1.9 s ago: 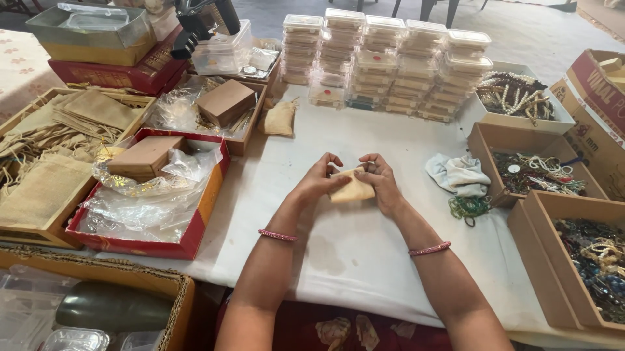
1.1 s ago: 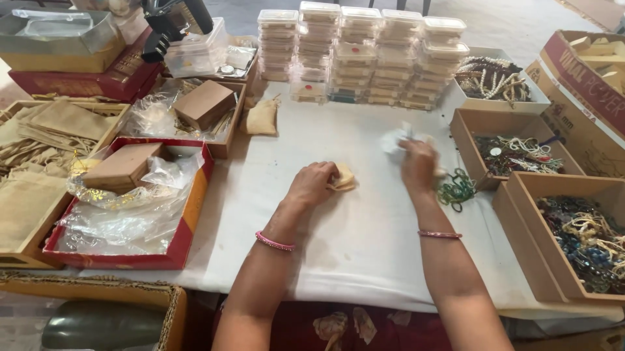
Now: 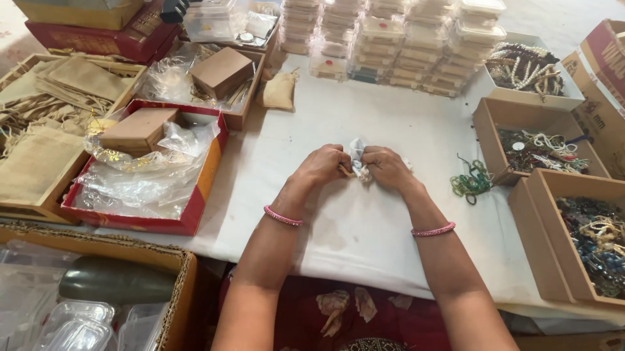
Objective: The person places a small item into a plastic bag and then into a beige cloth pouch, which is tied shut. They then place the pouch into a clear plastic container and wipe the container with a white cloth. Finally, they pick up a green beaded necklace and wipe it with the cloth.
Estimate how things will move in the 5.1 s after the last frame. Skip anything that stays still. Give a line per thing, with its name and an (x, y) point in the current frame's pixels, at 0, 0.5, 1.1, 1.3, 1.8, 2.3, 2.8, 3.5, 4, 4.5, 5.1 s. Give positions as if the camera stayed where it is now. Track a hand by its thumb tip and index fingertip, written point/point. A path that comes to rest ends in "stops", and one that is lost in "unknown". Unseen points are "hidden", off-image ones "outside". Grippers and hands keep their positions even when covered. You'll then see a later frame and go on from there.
beige cloth pouch: (346, 171) (340, 167) (351, 130) (342, 156) (337, 158) (409, 119) (362, 151) (342, 163) (348, 168) (384, 154) (399, 162)
white wiping cloth: (361, 159) (355, 129) (443, 142) (433, 146) stops
clear plastic hinged container: (78, 338) (78, 338) (78, 338) (78, 338) (78, 338) (78, 338) (78, 338) (81, 336) (129, 215) (298, 132) (314, 142)
left hand: (346, 174)/(348, 170) (343, 143)/(336, 144) (337, 133)/(331, 129) (344, 160)/(341, 154) (335, 136)/(335, 129) (338, 150)/(326, 134) (262, 201)/(259, 159) (110, 350)/(85, 309) (161, 238)/(106, 177) (317, 139)/(317, 137) (335, 150)/(310, 121)
right hand: (370, 164)/(359, 162) (367, 151)/(358, 142) (401, 145)/(407, 119) (350, 167)/(346, 129) (346, 151)/(343, 137) (413, 134)/(429, 121) (388, 140)/(379, 130) (375, 147)/(364, 142) (377, 157)/(361, 144) (390, 153)/(389, 151) (403, 141)/(411, 137)

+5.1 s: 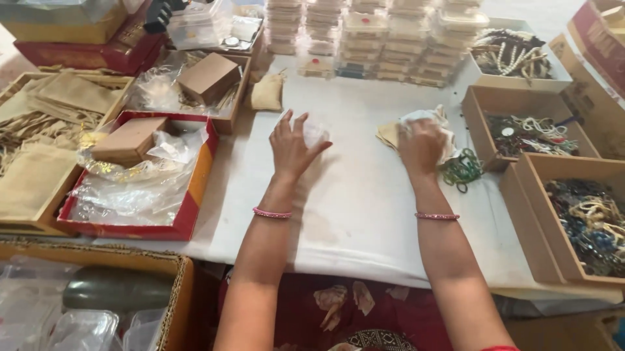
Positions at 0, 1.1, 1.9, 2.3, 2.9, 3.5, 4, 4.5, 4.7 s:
white wiping cloth: (431, 132) (332, 146) (345, 138) (336, 144) (376, 139) (345, 140) (349, 141) (362, 139) (382, 135)
clear plastic hinged container: (309, 135) (323, 157) (331, 154) (332, 157) (341, 155) (335, 153) (336, 150) (343, 152) (345, 151)
left hand: (330, 141)/(304, 114) (333, 181)/(319, 127) (336, 174)/(323, 122) (331, 176)/(323, 121) (338, 176)/(327, 120) stops
right hand: (398, 130)/(406, 126) (325, 178)/(322, 159) (326, 167)/(332, 141) (323, 175)/(324, 159) (350, 148)/(365, 149) (332, 152)/(338, 140) (327, 165)/(331, 142) (347, 150)/(355, 154) (357, 142)/(366, 146)

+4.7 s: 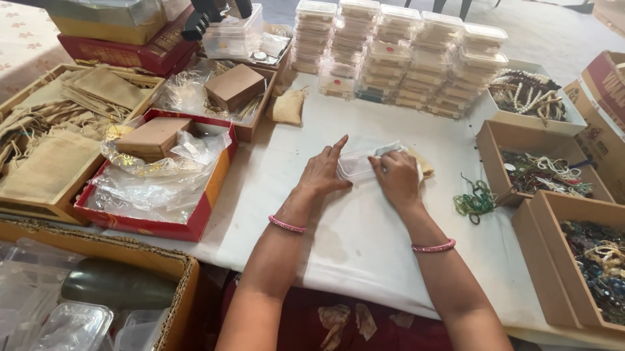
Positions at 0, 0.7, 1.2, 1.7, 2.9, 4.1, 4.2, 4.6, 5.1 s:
white wiping cloth: (395, 153) (370, 155) (385, 150) (357, 143) (362, 144) (362, 140) (359, 142) (369, 154) (358, 169)
clear plastic hinged container: (358, 165) (354, 165) (360, 165) (364, 143) (365, 139) (366, 140) (366, 142) (366, 145) (341, 134)
left hand: (348, 187)/(345, 134) (350, 186)/(346, 140) (354, 178)/(348, 152) (336, 138)/(354, 145) (346, 144)/(363, 146) (341, 142)/(363, 141) (338, 141)/(362, 141) (363, 159)/(365, 135) (328, 138)/(336, 122)
right hand: (370, 158)/(379, 163) (344, 165)/(355, 151) (378, 154)/(379, 145) (339, 179)/(342, 149) (343, 175)/(347, 155) (346, 172)/(349, 145) (342, 176)/(341, 153) (361, 160)/(373, 138) (362, 162)/(360, 149)

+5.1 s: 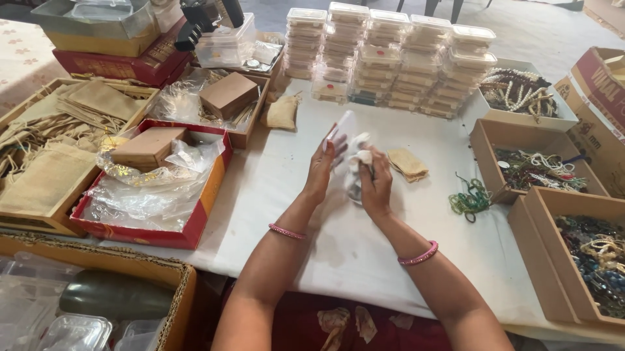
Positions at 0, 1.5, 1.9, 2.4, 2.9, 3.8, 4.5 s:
white wiping cloth: (358, 171) (343, 161) (344, 165) (340, 177) (339, 172) (364, 190) (357, 190)
clear plastic hinged container: (341, 137) (328, 138) (332, 138) (323, 135) (330, 132) (341, 169) (347, 161)
left hand: (328, 141)/(336, 124) (310, 136)/(324, 125) (328, 141)/(346, 132) (322, 141)/(335, 129) (323, 140)/(343, 134) (316, 144)/(322, 145) (323, 142)/(334, 141)
right hand: (362, 163)/(360, 151) (331, 183)/(335, 166) (330, 187)/(348, 151) (339, 184)/(334, 175) (335, 193)/(333, 171) (364, 159)/(357, 164) (371, 153)/(356, 155)

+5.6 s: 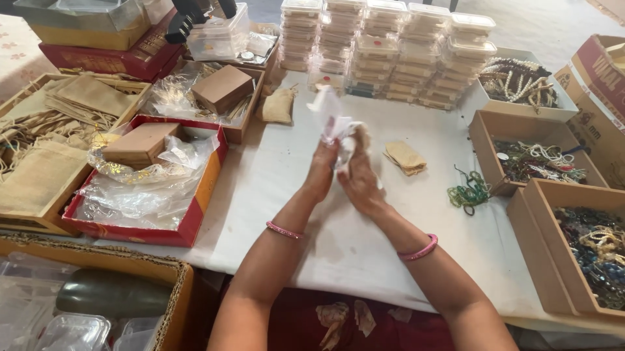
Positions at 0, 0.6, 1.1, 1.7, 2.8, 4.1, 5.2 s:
white wiping cloth: (351, 146) (355, 144) (379, 137) (382, 128) (341, 151) (348, 148) (345, 169)
clear plastic hinged container: (328, 115) (335, 128) (364, 138) (355, 135) (327, 125) (331, 129) (312, 129)
left hand: (334, 136)/(332, 117) (361, 160)/(342, 123) (363, 161)/(364, 134) (353, 151)/(357, 137) (299, 128)/(319, 112) (344, 147)/(337, 125) (315, 134)/(337, 140)
right hand: (342, 170)/(357, 131) (358, 161)/(359, 133) (368, 160)/(380, 127) (365, 157)/(376, 123) (326, 182)/(324, 167) (347, 170)/(347, 144) (333, 170)/(328, 149)

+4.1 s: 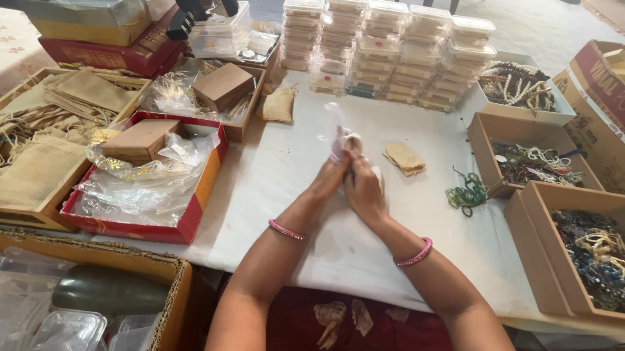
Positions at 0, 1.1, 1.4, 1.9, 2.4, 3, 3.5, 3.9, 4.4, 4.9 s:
white wiping cloth: (352, 149) (349, 171) (384, 146) (344, 157) (391, 137) (363, 143) (372, 167) (366, 150) (378, 140) (373, 143)
clear plastic hinged container: (335, 130) (315, 129) (361, 141) (315, 125) (376, 143) (336, 126) (362, 129) (342, 132) (361, 135) (365, 139)
left hand: (348, 149)/(340, 126) (319, 135)/(340, 141) (359, 156)/(372, 142) (322, 136)/(329, 121) (362, 168)/(369, 146) (329, 140)/(334, 119) (350, 152)/(321, 127) (335, 138)/(343, 130) (343, 148)/(362, 143) (346, 148)/(366, 142)
right hand: (350, 171)/(351, 145) (336, 171)/(331, 150) (385, 146)/(395, 126) (340, 170)/(347, 142) (376, 154)/(389, 125) (351, 167)/(357, 133) (372, 146)/(378, 145) (365, 155)/(372, 136) (352, 160)/(365, 132) (352, 168)/(359, 138)

